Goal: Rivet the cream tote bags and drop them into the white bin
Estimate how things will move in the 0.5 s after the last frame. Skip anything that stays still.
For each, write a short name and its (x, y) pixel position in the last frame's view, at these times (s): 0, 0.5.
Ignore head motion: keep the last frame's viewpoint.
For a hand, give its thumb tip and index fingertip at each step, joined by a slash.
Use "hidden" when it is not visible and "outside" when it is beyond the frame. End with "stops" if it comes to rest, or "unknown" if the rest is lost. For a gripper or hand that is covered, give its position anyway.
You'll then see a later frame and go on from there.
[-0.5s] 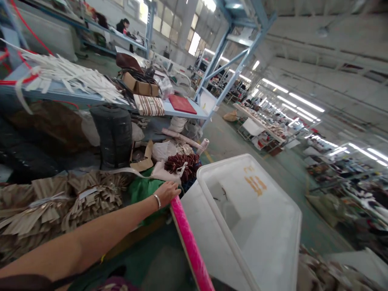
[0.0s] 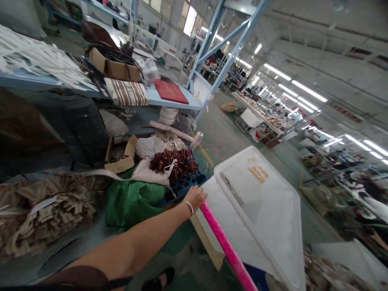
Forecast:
wooden platform cart with pink handle: (223, 242) (213, 226)
white plastic bin with orange markings: (258, 210) (237, 186)
left hand: (202, 200)/(201, 198) (186, 189)/(189, 190)

